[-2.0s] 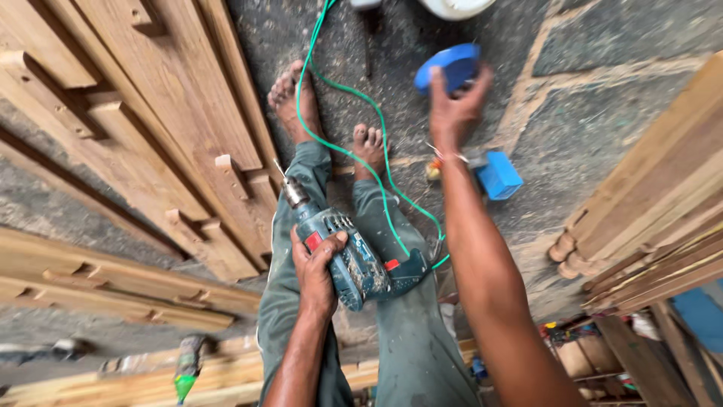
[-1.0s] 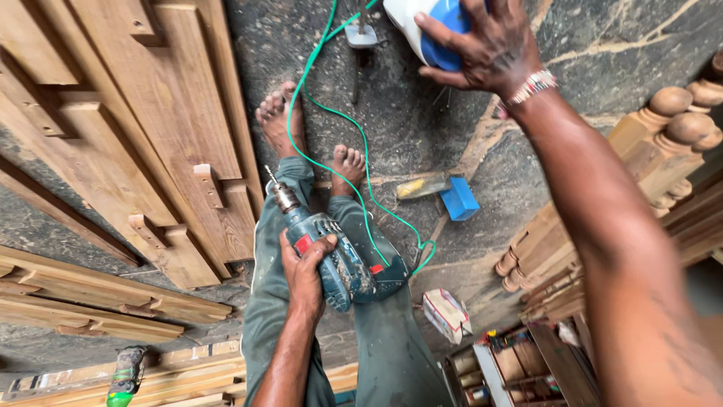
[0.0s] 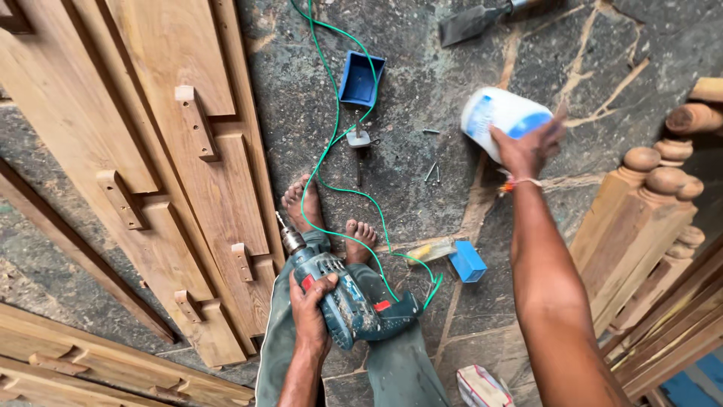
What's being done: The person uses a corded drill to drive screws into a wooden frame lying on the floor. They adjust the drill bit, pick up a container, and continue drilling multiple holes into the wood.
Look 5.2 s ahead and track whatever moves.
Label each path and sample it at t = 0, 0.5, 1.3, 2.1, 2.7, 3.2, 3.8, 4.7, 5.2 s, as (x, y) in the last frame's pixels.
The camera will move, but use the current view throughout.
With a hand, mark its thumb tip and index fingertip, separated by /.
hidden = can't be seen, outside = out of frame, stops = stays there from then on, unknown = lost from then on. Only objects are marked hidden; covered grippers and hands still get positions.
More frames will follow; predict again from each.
teal corded drill: (339, 298) (322, 264) (384, 210) (338, 269) (343, 295) (425, 276) outside hidden hidden
blue jar lid: (531, 127) (540, 138) (537, 143) (543, 144) stops
white glue jar: (500, 120) (507, 130) (507, 132) (516, 126) stops
dark twist drill bit: (279, 219) (280, 184) (347, 105) (292, 177) (281, 201) (403, 130) outside hidden hidden
long thin drill bit: (430, 131) (430, 131) (430, 131) (440, 144) (471, 92) hidden hidden hidden hidden
left hand: (328, 278)/(314, 263) (296, 241)/(328, 228) (372, 175)/(372, 165) (324, 250)/(340, 233) (329, 282)/(335, 251) (479, 295)/(390, 234) outside unknown
right hand: (487, 131)/(566, 107) (516, 120)/(571, 120) (507, 135)/(557, 138) (436, 141)/(445, 135) (445, 129)/(447, 132) (507, 237)/(515, 206) (633, 75)/(619, 79) outside unknown

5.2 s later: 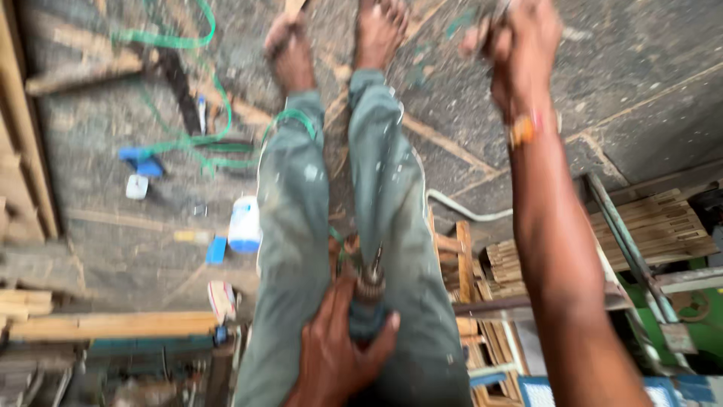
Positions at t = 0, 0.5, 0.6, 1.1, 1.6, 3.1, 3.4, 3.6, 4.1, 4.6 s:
teal corded drill: (366, 317) (358, 330) (355, 332) (357, 340) (358, 336) (357, 332) (359, 335) (360, 331) (358, 331) (355, 327)
metal chuck key: (493, 25) (400, 289) (396, 285) (399, 287) (385, 266) (382, 285) (388, 288) (393, 285) (382, 275) (392, 271)
dark twist drill bit: (376, 257) (368, 241) (368, 242) (369, 253) (363, 251) (367, 248) (368, 254) (368, 246) (369, 247) (358, 200)
left hand: (386, 320)/(349, 277) (355, 290)/(357, 267) (358, 292)/(360, 269) (363, 305)/(354, 274) (362, 296)/(353, 272) (352, 277)/(364, 262) (370, 285)/(367, 266) (377, 281)/(367, 266) (349, 276)/(356, 251) (359, 217)/(364, 211)
right hand: (505, 22)/(496, 41) (412, 281)/(402, 267) (405, 276)/(397, 259) (402, 268)/(384, 257) (383, 239)/(388, 278) (364, 297)/(376, 259) (397, 290)/(380, 242) (416, 286)/(410, 246) (392, 289)/(394, 283) (402, 279)/(399, 247)

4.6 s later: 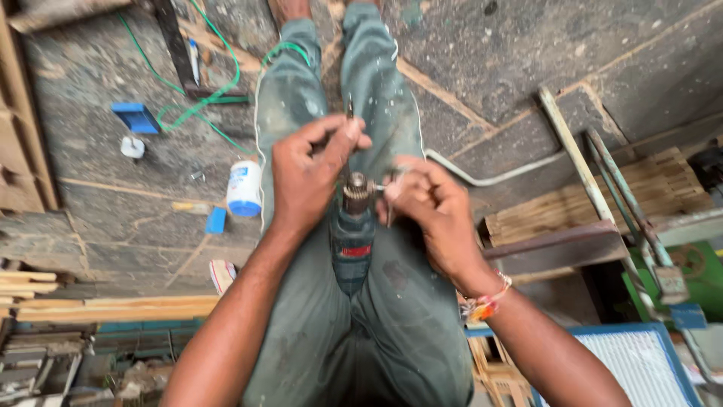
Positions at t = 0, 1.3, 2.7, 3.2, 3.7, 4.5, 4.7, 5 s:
teal corded drill: (354, 246) (354, 246) (344, 251) stops
metal chuck key: (386, 188) hidden (374, 146) (371, 148) (373, 151) (377, 190) (369, 191) (366, 193)
left hand: (351, 125)/(357, 125) outside (364, 214)/(328, 161) (356, 208)/(308, 150) (357, 205)/(323, 157) (357, 207)/(331, 157) (354, 205)/(332, 156) (361, 208)/(334, 161)
right hand: (395, 194)/(393, 164) outside (366, 170)/(382, 149) (362, 170)/(377, 150) (365, 169)/(379, 151) (385, 202)/(387, 186) (382, 199)/(378, 185) (376, 203)/(376, 197)

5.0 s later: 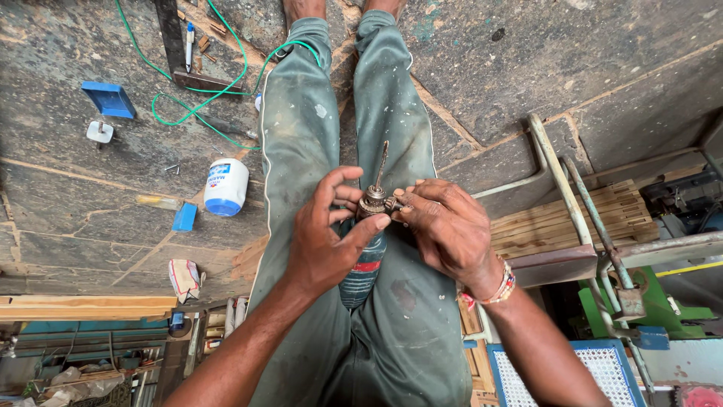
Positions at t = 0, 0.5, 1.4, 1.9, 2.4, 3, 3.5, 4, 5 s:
teal corded drill: (363, 267) (360, 271) (361, 274) (363, 272) (377, 262) (210, 314) (18, 385) outside outside
metal chuck key: (394, 206) (390, 214) (388, 189) (438, 183) (495, 175) hidden hidden hidden hidden
long thin drill bit: (382, 163) (383, 164) (385, 153) (394, 150) (402, 148) (138, 199) outside outside outside
left hand: (384, 221)/(358, 169) (368, 213)/(369, 180) (373, 197)/(375, 179) (376, 178)/(380, 167) (414, 190)/(397, 177) (204, 230)/(207, 234) outside outside outside
right hand: (401, 216)/(407, 210) (396, 223)/(403, 217) (360, 182)/(403, 129) (380, 168)/(413, 144) (446, 172)/(465, 151) (344, 190)/(328, 118) (162, 369)/(110, 325) (70, 313)/(45, 282) outside

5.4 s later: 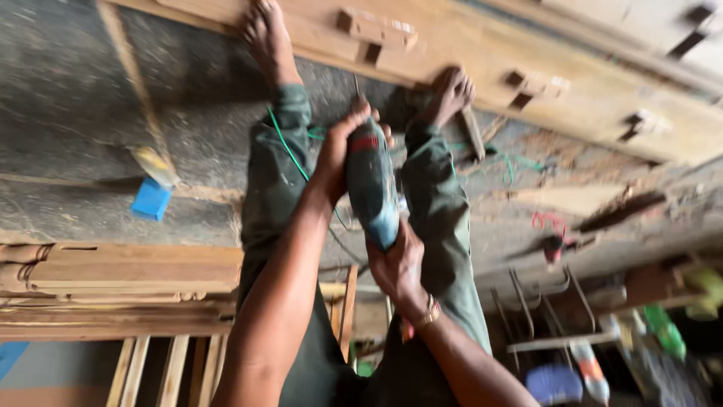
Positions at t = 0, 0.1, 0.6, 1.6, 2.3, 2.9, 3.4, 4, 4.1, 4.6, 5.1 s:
teal corded drill: (372, 183) (375, 171) (406, 144) outside outside outside outside outside outside outside outside
long thin drill bit: (357, 86) (363, 73) (406, 59) outside outside outside outside outside outside outside outside
left hand: (363, 108)/(376, 116) (366, 109)/(381, 117) (403, 119)/(401, 99) outside outside outside outside outside outside outside outside
right hand: (373, 234)/(388, 215) (372, 219)/(387, 206) (387, 193)/(403, 184) (381, 74)/(400, 73) (386, 41)/(409, 32) (387, 41)/(411, 35) (404, 27)/(418, 22) (399, 16)/(416, 6) (399, 14)/(414, 3) (403, 7)/outside (406, 11)/outside

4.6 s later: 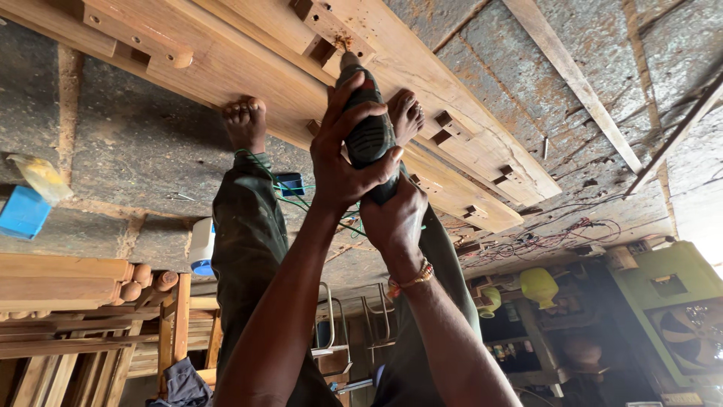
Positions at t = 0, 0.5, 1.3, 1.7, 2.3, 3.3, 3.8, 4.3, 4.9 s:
teal corded drill: (368, 130) (366, 125) (363, 122) (363, 122) (362, 119) (369, 179) (350, 182) (345, 164) (469, 231)
long thin drill bit: (345, 46) (346, 45) (347, 43) (347, 44) (348, 44) (364, 98) (376, 115) (377, 104) hidden
left hand: (395, 150)/(379, 108) (392, 146)/(376, 105) (389, 145)/(374, 101) (389, 143)/(374, 99) (386, 137)/(371, 96) (368, 219)/(354, 149) (329, 202)/(328, 151) (315, 182)/(301, 150) (348, 198)/(327, 206)
right hand: (369, 187)/(379, 180) (370, 187)/(378, 181) (369, 181)/(376, 178) (368, 180)/(377, 173) (366, 177)/(377, 169) (355, 226)/(370, 216) (334, 225)/(350, 219) (343, 221)/(354, 217) (441, 245)/(437, 239)

